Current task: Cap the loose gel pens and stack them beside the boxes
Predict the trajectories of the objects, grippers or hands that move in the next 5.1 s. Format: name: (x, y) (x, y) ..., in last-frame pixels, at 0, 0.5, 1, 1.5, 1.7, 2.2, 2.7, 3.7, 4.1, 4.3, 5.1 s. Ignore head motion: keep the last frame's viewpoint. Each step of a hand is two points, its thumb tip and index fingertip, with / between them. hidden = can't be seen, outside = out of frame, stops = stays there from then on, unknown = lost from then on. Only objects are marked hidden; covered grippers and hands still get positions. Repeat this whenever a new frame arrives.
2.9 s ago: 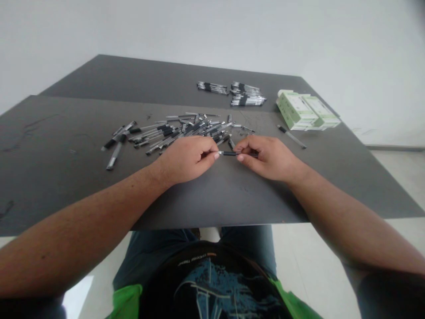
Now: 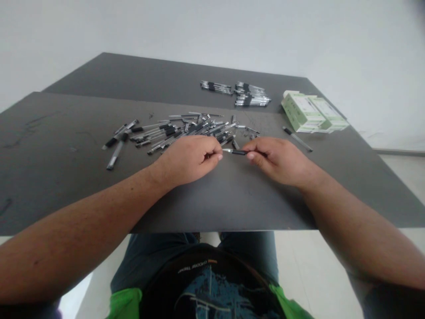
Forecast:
gel pen with black grip and silver tip: (250, 154) (255, 150) (253, 155) (255, 163) (254, 165) (259, 146) (257, 148) (248, 154) (248, 154) stops
clear pen cap with black clip: (235, 144) (235, 144) (237, 146) (227, 153) (224, 155) (225, 150) (224, 145) (227, 151) (228, 152) (228, 153) (228, 155)
left hand: (217, 155)/(217, 158) (211, 149)/(214, 150) (212, 150)/(213, 153) (220, 157)/(226, 150) (221, 159)/(226, 155) (217, 151)/(222, 148) (215, 146)/(219, 144) (219, 154)/(224, 149) (219, 154)/(224, 150) (219, 154)/(224, 151) (221, 157)/(223, 155)
right hand: (246, 155)/(242, 155) (251, 154)/(237, 147) (246, 156)/(236, 155) (244, 165)/(228, 164) (244, 169)/(225, 166) (252, 149)/(245, 149) (252, 149)/(246, 151) (245, 156)/(239, 155) (244, 157)/(239, 156) (245, 157)/(239, 157) (243, 159)/(238, 159)

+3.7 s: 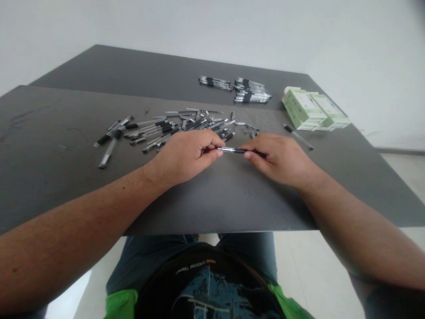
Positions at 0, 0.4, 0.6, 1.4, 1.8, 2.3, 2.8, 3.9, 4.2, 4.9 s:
gel pen with black grip and silver tip: (248, 152) (248, 153) (248, 154) (249, 156) (247, 154) (240, 144) (236, 135) (246, 119) (244, 87) hidden
clear pen cap with black clip: (226, 150) (227, 150) (227, 151) (228, 154) (227, 150) (218, 139) (214, 131) (224, 116) hidden hidden
left hand: (218, 152)/(223, 147) (218, 153)/(223, 148) (218, 153)/(223, 149) (220, 156)/(222, 154) (219, 154)/(226, 148) (213, 140)/(216, 142) (207, 131)/(208, 138) (208, 134)/(208, 117) (213, 141)/(218, 127) (220, 148)/(223, 144)
right hand: (245, 154)/(238, 153) (244, 156)/(239, 154) (245, 156)/(239, 155) (243, 158)/(237, 158) (244, 155)/(237, 157) (251, 148)/(245, 149) (256, 139)/(252, 137) (255, 118)/(251, 118) (244, 89)/(242, 91) (223, 88)/(224, 88)

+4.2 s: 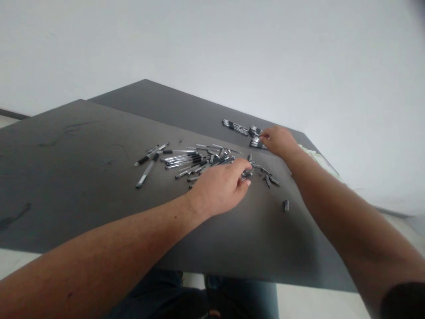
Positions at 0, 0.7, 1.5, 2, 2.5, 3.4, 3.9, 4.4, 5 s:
clear pen barrel with black grip: hidden hidden hidden hidden (236, 183) (258, 161) (278, 168) (275, 169) (274, 172)
left hand: (244, 180)/(249, 169) (249, 188)/(250, 184) (237, 176)/(238, 178) (237, 175)/(236, 178) (233, 186)/(234, 184) (234, 174)/(235, 171) (227, 179)/(226, 181) (221, 180)/(221, 181) (221, 183)/(219, 185)
right hand: (261, 138)/(259, 138) (242, 132)/(242, 132) (283, 157)/(279, 155) (296, 163)/(293, 161) (267, 171)/(262, 169) (270, 163)/(269, 169) (281, 164)/(267, 168) (277, 167)/(264, 170) (275, 169)/(263, 172)

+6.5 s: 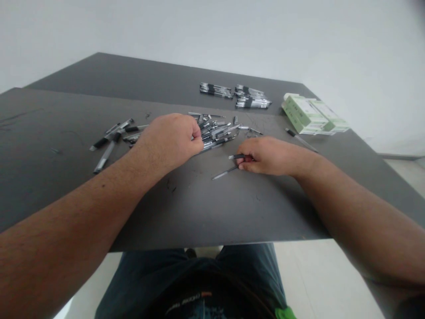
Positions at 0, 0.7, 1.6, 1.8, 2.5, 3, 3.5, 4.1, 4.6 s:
clear pen barrel with black grip: (253, 158) (271, 129) (260, 138) (267, 132) (266, 130) stops
thin black ink refill: (229, 172) (241, 155) stops
thin black ink refill: hidden hidden (220, 143) (226, 135) (223, 124) (214, 116) (216, 120) stops
left hand: (194, 141)/(195, 146) (202, 147)/(203, 151) (203, 144)/(212, 137) (202, 139)/(211, 128) (201, 127)/(201, 134) (176, 110)/(178, 120) (181, 114)/(182, 123) stops
right hand: (244, 165)/(243, 166) (251, 136)/(250, 134) (240, 145)/(243, 146) (246, 137)/(250, 139) (247, 129)/(247, 133) (251, 127)/(245, 130) (249, 130)/(242, 131) stops

